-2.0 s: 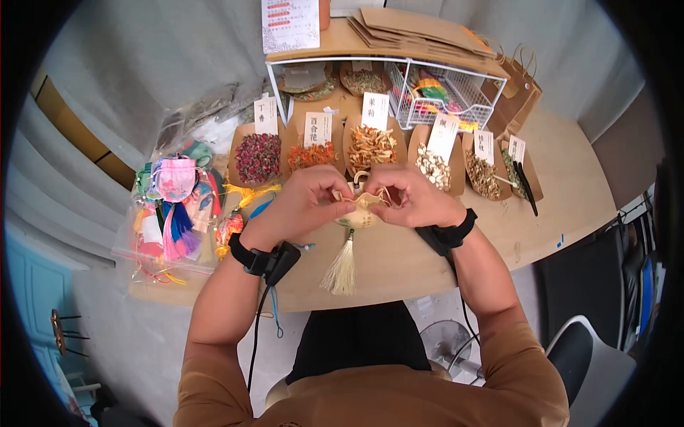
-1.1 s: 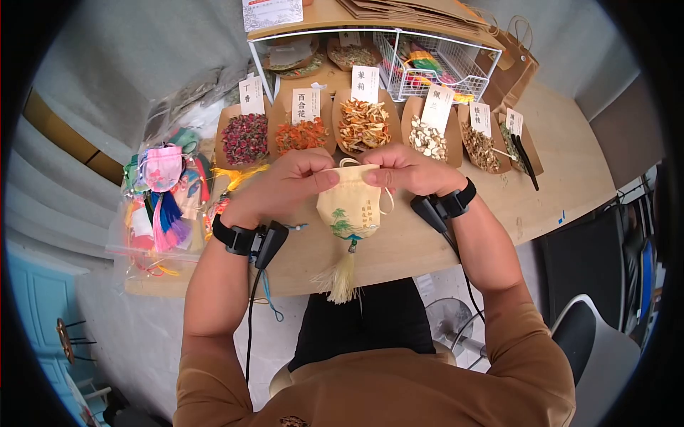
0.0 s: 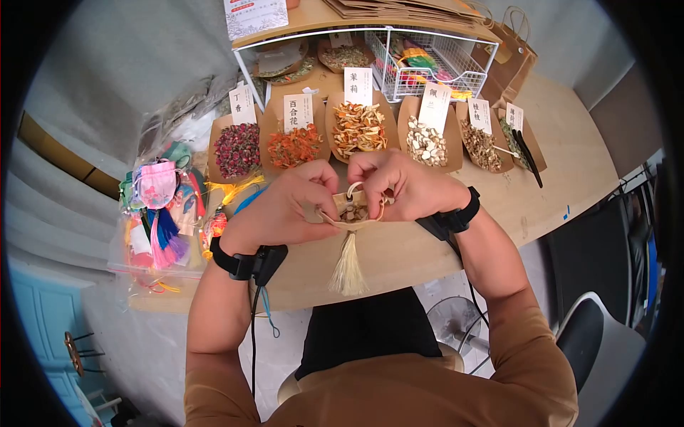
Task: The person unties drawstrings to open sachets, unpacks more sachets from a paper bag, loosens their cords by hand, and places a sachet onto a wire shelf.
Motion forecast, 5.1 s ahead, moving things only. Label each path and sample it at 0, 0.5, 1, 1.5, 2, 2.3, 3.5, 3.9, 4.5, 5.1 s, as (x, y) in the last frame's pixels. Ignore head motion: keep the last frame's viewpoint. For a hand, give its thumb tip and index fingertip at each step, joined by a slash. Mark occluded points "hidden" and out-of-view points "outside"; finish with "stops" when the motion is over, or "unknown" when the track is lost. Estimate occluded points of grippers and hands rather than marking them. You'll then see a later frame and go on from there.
cream drawstring sachet with pale tassel: (353, 210) (352, 200) (337, 155) (372, 123) (433, 109) (493, 91) (447, 119) (442, 119) stops
left hand: (334, 235)/(332, 221) (334, 220)/(332, 202) (327, 194)/(322, 158) (326, 187)/(306, 117) (321, 177)/(314, 131) (316, 173)/(312, 141) (321, 170)/(316, 169) (322, 170)/(317, 169) unknown
right hand: (378, 220)/(373, 216) (371, 212)/(366, 180) (357, 188)/(337, 166) (404, 125)/(373, 121) (459, 89)/(424, 75) (510, 80)/(488, 70) (451, 117)/(465, 110) (450, 114)/(458, 108) (459, 102)/(464, 111) (459, 102)/(464, 108)

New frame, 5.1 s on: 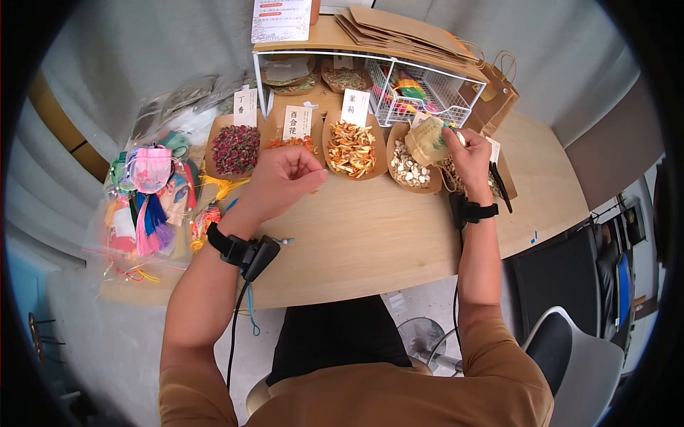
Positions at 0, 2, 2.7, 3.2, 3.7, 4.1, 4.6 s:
cream drawstring sachet with pale tassel: (426, 142) (431, 148) (432, 139) (433, 144) (443, 147) stops
left hand: (323, 174)/(319, 175) (325, 178)/(319, 178) (324, 180)/(318, 178) (325, 179)/(319, 179) (391, 100)/(386, 98) (465, 155)/(466, 127) (455, 166)/(455, 129)
right hand: (445, 131)/(448, 137) (447, 130)/(447, 129) (457, 125)/(454, 128) (455, 123)/(454, 136) (463, 124)/(463, 138) (465, 125)/(458, 132) (455, 127)/(447, 136)

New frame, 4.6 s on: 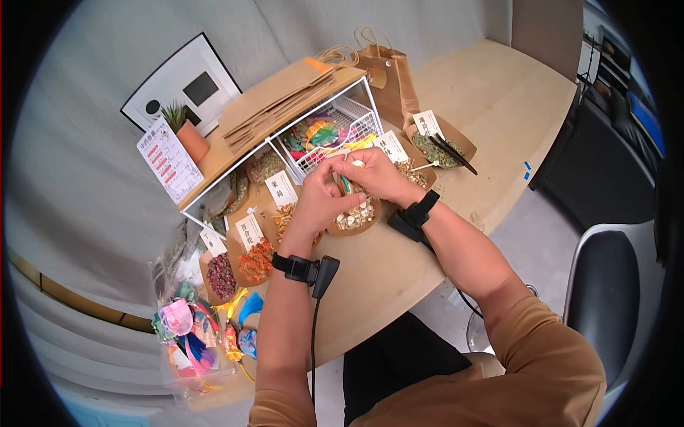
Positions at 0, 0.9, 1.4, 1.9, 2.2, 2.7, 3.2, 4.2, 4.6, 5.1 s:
cream drawstring sachet with pale tassel: (347, 187) (332, 184) (328, 177) (332, 157) (333, 157) (330, 159) (337, 160) stops
left hand: (363, 197)/(347, 159) (330, 165)/(319, 153) (313, 158)/(308, 156) (345, 184)/(326, 154) (328, 177)/(319, 160) (324, 175)/(315, 171) (333, 180)/(321, 170) (324, 179)/(325, 170) (323, 177)/(325, 170) (311, 169)/(314, 169)
right hand: (336, 164)/(339, 175) (339, 180)/(335, 171) (347, 200)/(332, 182) (345, 171)/(346, 168) (342, 172)/(351, 173) (347, 172)/(353, 172) (346, 174)/(342, 159) (347, 164)/(354, 159) (347, 165)/(343, 161) (351, 168)/(350, 162)

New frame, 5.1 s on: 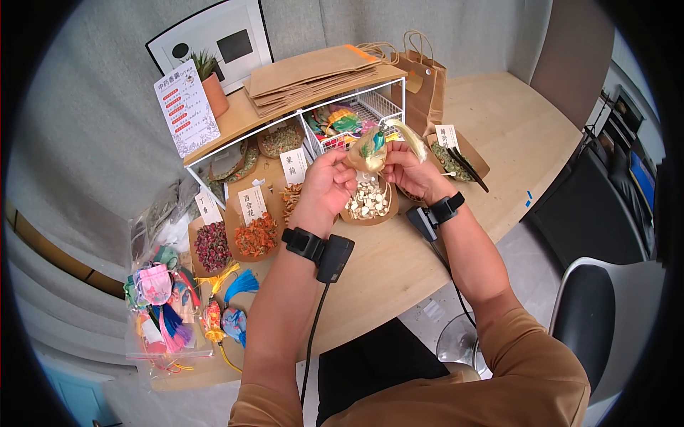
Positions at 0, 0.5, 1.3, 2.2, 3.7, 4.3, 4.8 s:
cream drawstring sachet with pale tassel: (369, 153) (366, 147) (369, 156) (366, 156) (367, 162) (363, 162) (367, 171)
left hand: (344, 150)/(346, 151) (344, 150)/(347, 150) (344, 151)/(345, 149) (346, 151)/(351, 154) (361, 151)/(358, 139) (340, 149)/(357, 149) (340, 139)/(351, 135)
right hand: (381, 158)/(381, 152) (381, 153)/(380, 149) (378, 155)/(377, 152) (380, 153)/(378, 153) (393, 137)/(388, 135) (397, 142)/(373, 142) (398, 141)/(372, 141)

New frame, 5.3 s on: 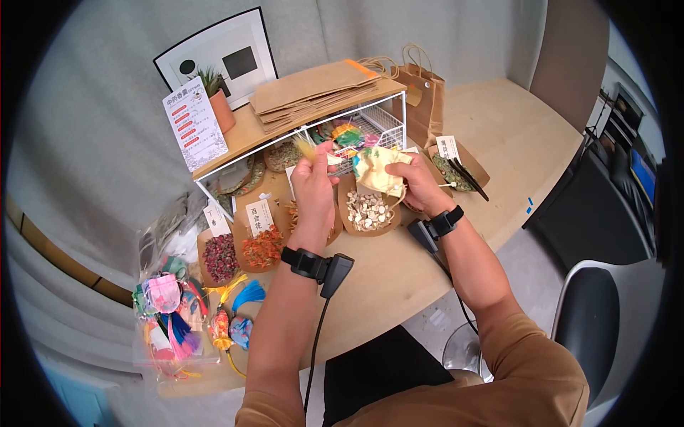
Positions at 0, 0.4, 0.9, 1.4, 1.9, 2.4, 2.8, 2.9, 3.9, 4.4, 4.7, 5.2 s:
cream drawstring sachet with pale tassel: (381, 171) (385, 145) (364, 117) (342, 141) (342, 141) (342, 141) (349, 139) (347, 138) (353, 136) (357, 127) (344, 142) (344, 142)
colorful patterned sachet with yellow tassel: (220, 326) (220, 326) (220, 326) (220, 326) (220, 326) (220, 326) (220, 326) (220, 326) (222, 321) (219, 316) (197, 308) (244, 272)
left hand: (322, 149)/(332, 146) (290, 147)/(281, 136) outside unknown
right hand: (386, 165)/(375, 159) (392, 143)/(391, 149) (371, 113)/(373, 122) (371, 115)/(366, 118) (396, 160)/(394, 165) (410, 171)/(404, 175) (365, 138)/(361, 139) (361, 136)/(360, 140) (354, 129)/(353, 126) (364, 120)/(362, 110) (354, 138)/(355, 141) unknown

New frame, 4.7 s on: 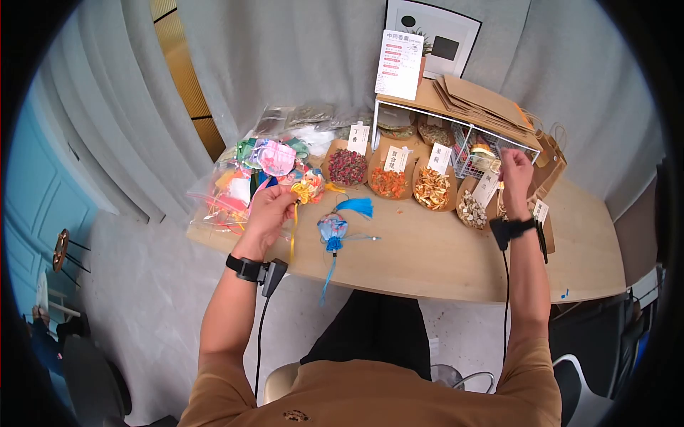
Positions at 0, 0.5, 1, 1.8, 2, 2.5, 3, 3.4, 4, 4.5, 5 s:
colorful patterned sachet with yellow tassel: (309, 186) (393, 182) (416, 215) (416, 220) (421, 208) (412, 216) (415, 206) (416, 199) (415, 205) (412, 205) (407, 208)
left hand: (296, 195)/(298, 194) (366, 162)/(387, 163) (410, 191)/(415, 196) (411, 187)/(413, 191) (411, 190)/(412, 192) (408, 202)/(408, 198) (407, 190)/(406, 189) (409, 189)/(408, 183) (408, 206)/(407, 189) (402, 199)/(401, 192) (400, 193)/(397, 190)
right hand: (507, 155)/(506, 157) (546, 416)/(524, 364) (449, 210)/(466, 210) (421, 203)/(426, 208) (430, 189)/(431, 199) (423, 206)/(429, 212) (433, 197)/(442, 209) (435, 196)/(441, 203) (435, 202)/(435, 198) (427, 211)/(425, 192) (426, 220)/(428, 218)

